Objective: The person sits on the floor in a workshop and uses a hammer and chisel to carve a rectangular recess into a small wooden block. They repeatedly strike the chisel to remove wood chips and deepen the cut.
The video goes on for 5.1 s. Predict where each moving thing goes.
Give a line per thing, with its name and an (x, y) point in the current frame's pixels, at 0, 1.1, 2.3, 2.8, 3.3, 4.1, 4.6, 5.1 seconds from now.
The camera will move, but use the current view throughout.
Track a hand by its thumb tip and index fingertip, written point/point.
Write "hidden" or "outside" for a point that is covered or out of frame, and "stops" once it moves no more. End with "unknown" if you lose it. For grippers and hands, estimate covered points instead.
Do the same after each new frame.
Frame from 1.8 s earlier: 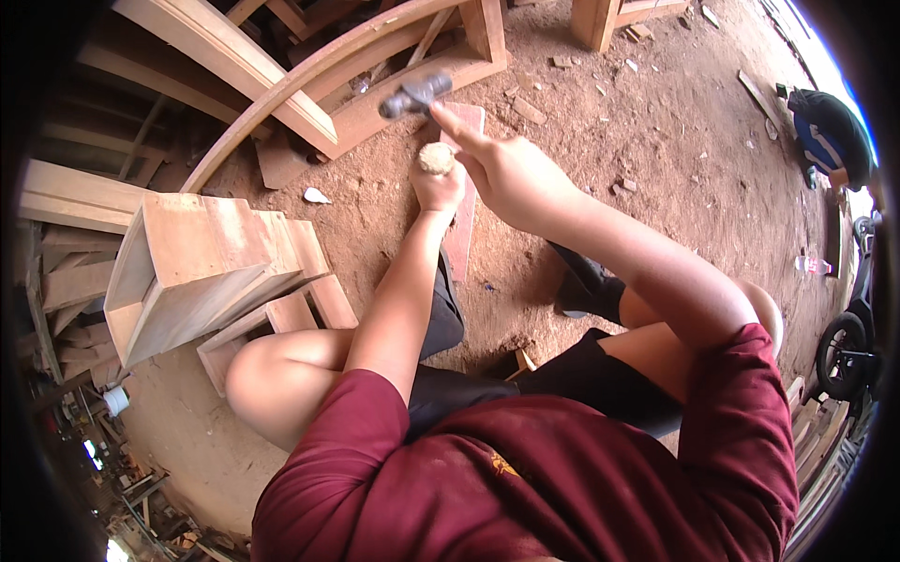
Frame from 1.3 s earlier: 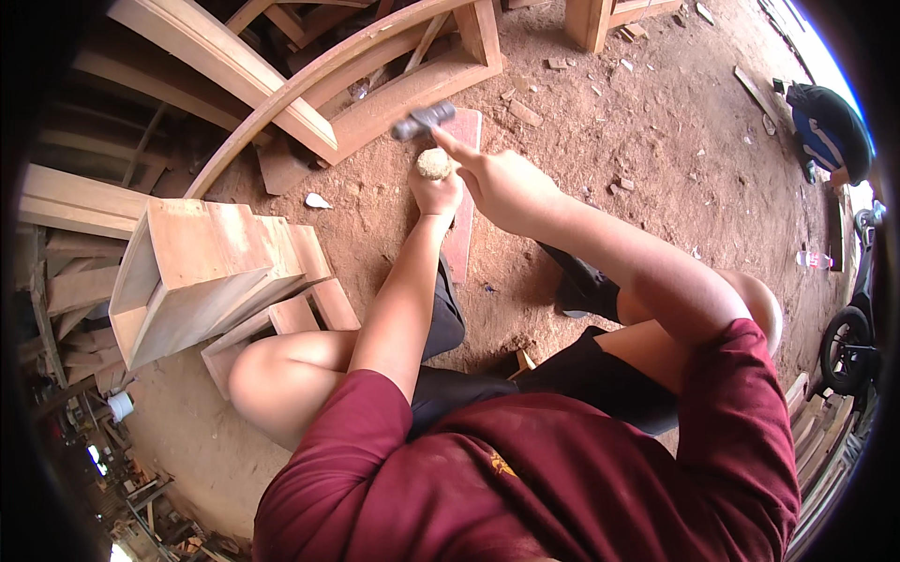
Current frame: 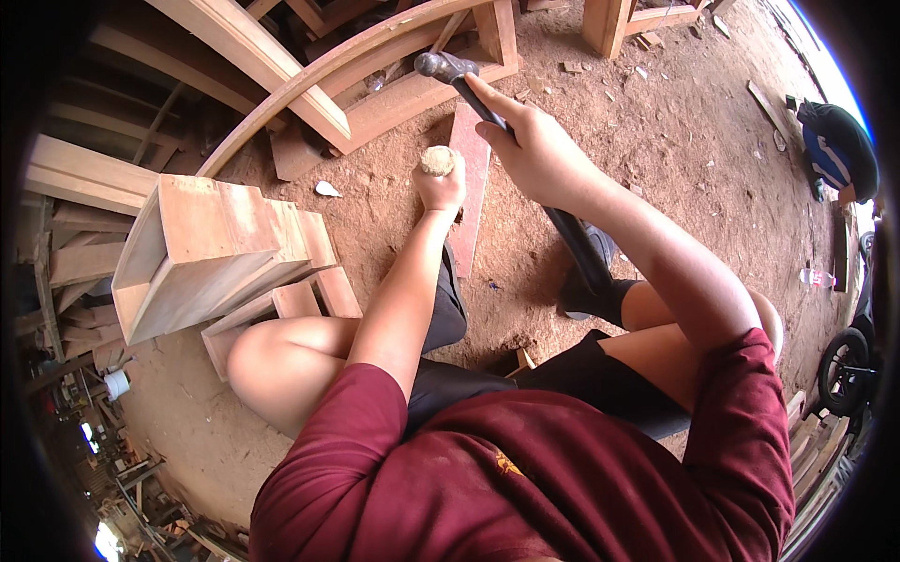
ball-peen hammer with black handle: (478, 104) (452, 123) (444, 112) (450, 122) (422, 114) (438, 132) (462, 147) (550, 76)
chisel with wooden handle: (437, 162) (425, 152) (428, 163) (418, 157) (432, 160) (437, 164) (432, 165) (370, 116)
left hand: (455, 151)/(455, 159) (447, 143)/(450, 150) (447, 151)/(448, 157) (438, 146)/(438, 152) (449, 151)/(446, 150) (451, 157)/(451, 155) (449, 154)/(446, 154) (390, 95)/(395, 111)
right hand: (487, 134)/(476, 85) (474, 156)/(453, 108) (478, 162)/(452, 109) (467, 151)/(445, 105) (473, 178)/(441, 116) (481, 190)/(450, 125) (488, 181)/(465, 135) (546, 92)/(558, 96)

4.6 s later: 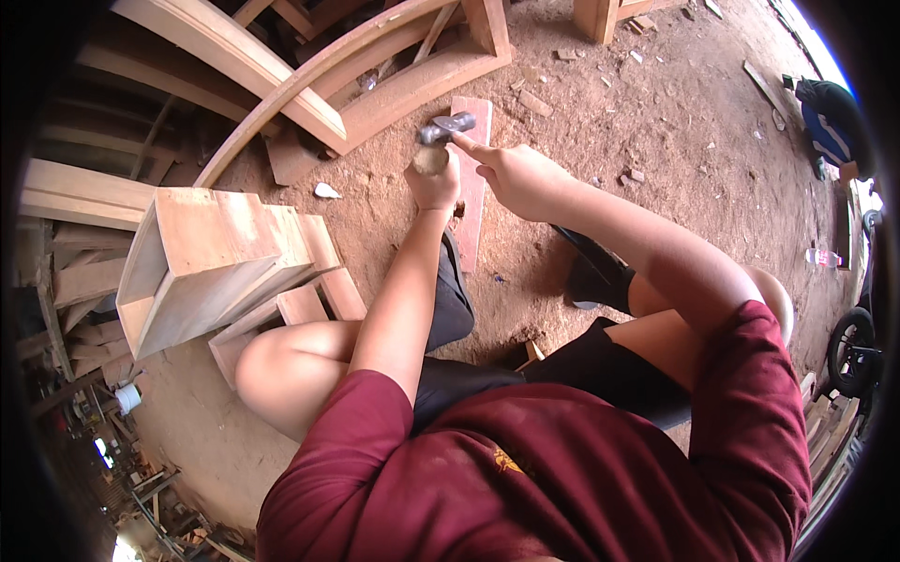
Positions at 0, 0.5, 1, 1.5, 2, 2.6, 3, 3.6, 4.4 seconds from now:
ball-peen hammer with black handle: (458, 140) (544, 63) (557, 118) (577, 110) (575, 105) (573, 104) (575, 103) (579, 106) (582, 112)
chisel with wooden handle: (430, 160) (363, 115) (505, 112) (547, 121) (543, 106) (534, 98) (535, 97) (538, 97) (554, 108)
reddish wooden block with rectangular recess: (471, 187) (471, 187) (471, 187) (471, 187) (471, 187) (458, 176) (434, 176) (438, 185) (452, 189)
left hand: (447, 148)/(444, 149) (382, 92)/(389, 108) (524, 115)/(497, 75) (459, 215)/(454, 209) (454, 226)/(452, 219) (454, 233)/(422, 215) (430, 228)/(394, 216) (428, 229)/(425, 223) (455, 236)/(434, 224)
right hand: (487, 174)/(462, 129) (541, 80)/(553, 84) (479, 69)/(489, 104) (520, 87)/(533, 104) (520, 75)/(530, 94) (515, 67)/(528, 89) (512, 64)/(520, 85) (516, 62)/(529, 85) (526, 86)/(527, 100)

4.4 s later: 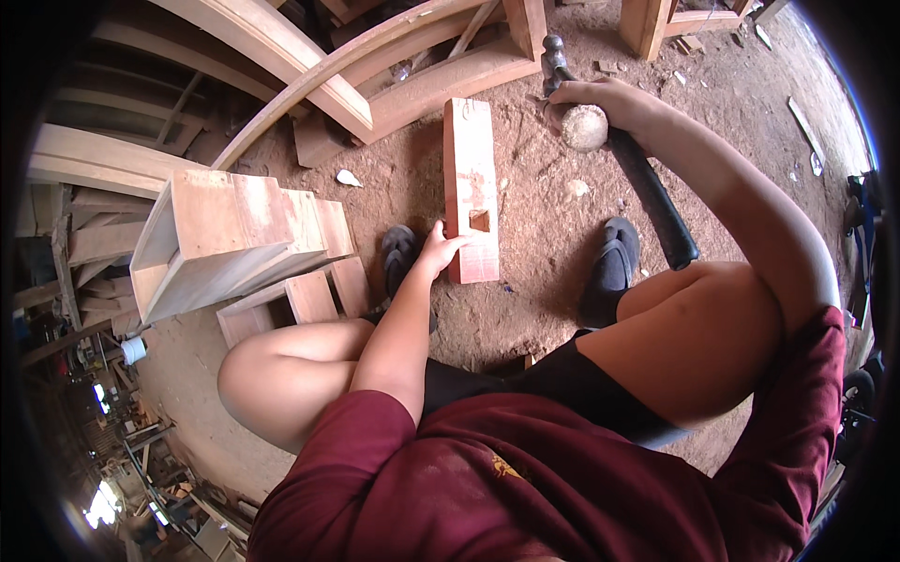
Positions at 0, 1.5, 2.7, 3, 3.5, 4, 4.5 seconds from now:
ball-peen hammer with black handle: (612, 135) (612, 133) (614, 130) (613, 138) (606, 147) (546, 164) (585, 147)
chisel with wooden handle: (582, 126) (582, 124) (584, 125) (583, 129) (576, 151) (500, 164) (467, 133)
reddish wooden block with rectangular recess: (472, 190) (474, 218) (490, 238) (482, 250) stops
left hand: (471, 237)/(452, 220) (472, 213)/(440, 203) (504, 246)/(475, 205) (489, 193)/(474, 165) (476, 182)/(451, 173) (512, 183)/(486, 140) (484, 139)/(471, 132)
right hand: (556, 100)/(555, 114) (556, 98)/(553, 110) (563, 94)/(565, 115) (557, 98)/(558, 120) (548, 124)/(554, 135) (486, 171)/(495, 174) (518, 110)/(546, 130)

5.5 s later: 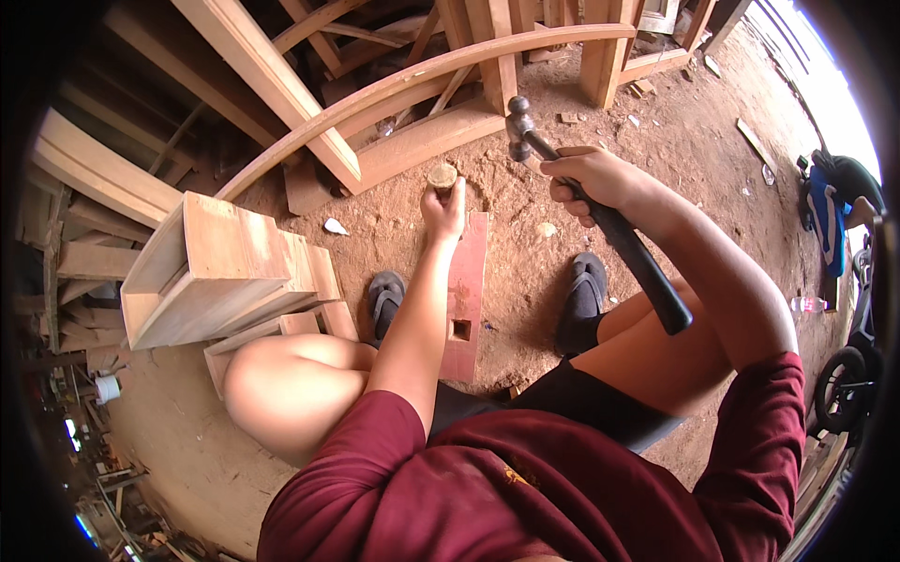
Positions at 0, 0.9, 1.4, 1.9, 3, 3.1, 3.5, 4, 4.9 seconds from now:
ball-peen hammer with black handle: (579, 192) (546, 194) (525, 186) (534, 183) (485, 135) (479, 140) (468, 120) (467, 178) (512, 164)
right hand: (544, 168)/(556, 182) (514, 176)/(525, 188) (495, 173)/(506, 184) (503, 164)/(507, 175) (486, 154)/(490, 148) (479, 161)/(481, 150) (478, 164)/(488, 150) (486, 187)/(496, 172) (504, 176)/(519, 187)

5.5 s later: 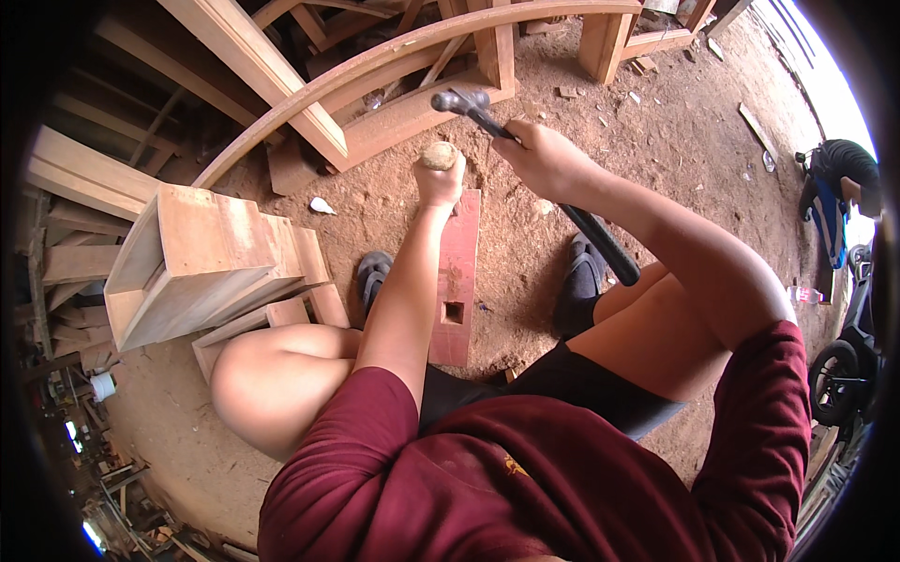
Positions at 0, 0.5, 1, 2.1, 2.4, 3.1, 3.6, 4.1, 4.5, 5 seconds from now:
ball-peen hammer with black handle: (501, 132) (478, 130) (499, 146) (502, 127) (494, 101) (476, 116) (514, 130) (511, 108) (487, 155) (501, 162)
right hand: (494, 137)/(514, 150) (477, 144)/(493, 138) (490, 156)/(508, 170) (495, 135)/(506, 158) (487, 113)/(505, 122) (476, 155)/(495, 148) (505, 136)/(513, 158) (506, 119)/(518, 137) (481, 160)/(501, 159) (493, 173)/(507, 177)

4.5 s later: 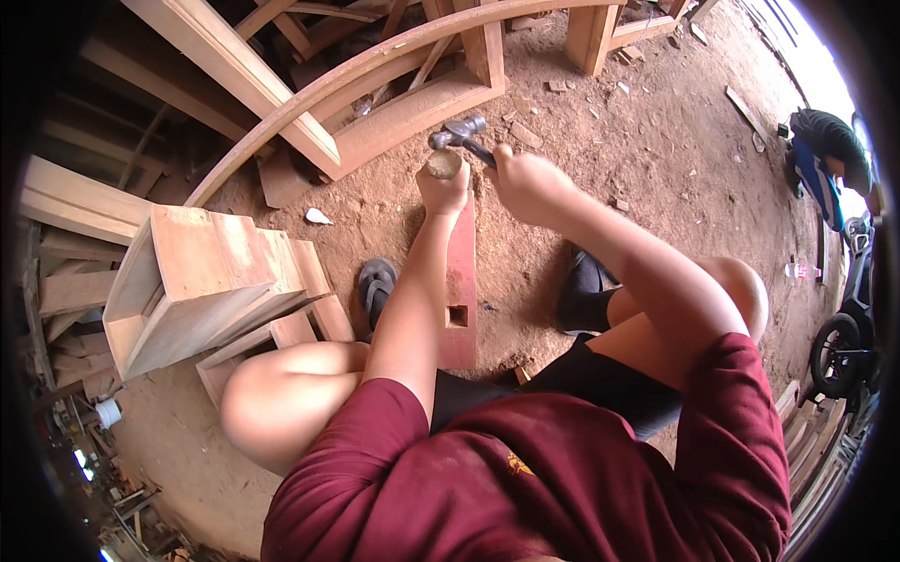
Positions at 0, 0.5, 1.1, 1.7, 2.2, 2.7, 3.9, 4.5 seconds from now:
ball-peen hammer with black handle: (487, 156) (499, 161) (507, 131) (504, 132) (479, 163) (503, 165) (513, 141) (505, 132)
right hand: (482, 161)/(501, 159) (493, 173)/(506, 176) (500, 137)/(507, 155) (495, 136)/(502, 160) (482, 155)/(503, 147) (499, 176)/(514, 180) (509, 145)/(511, 171) (497, 136)/(505, 157)

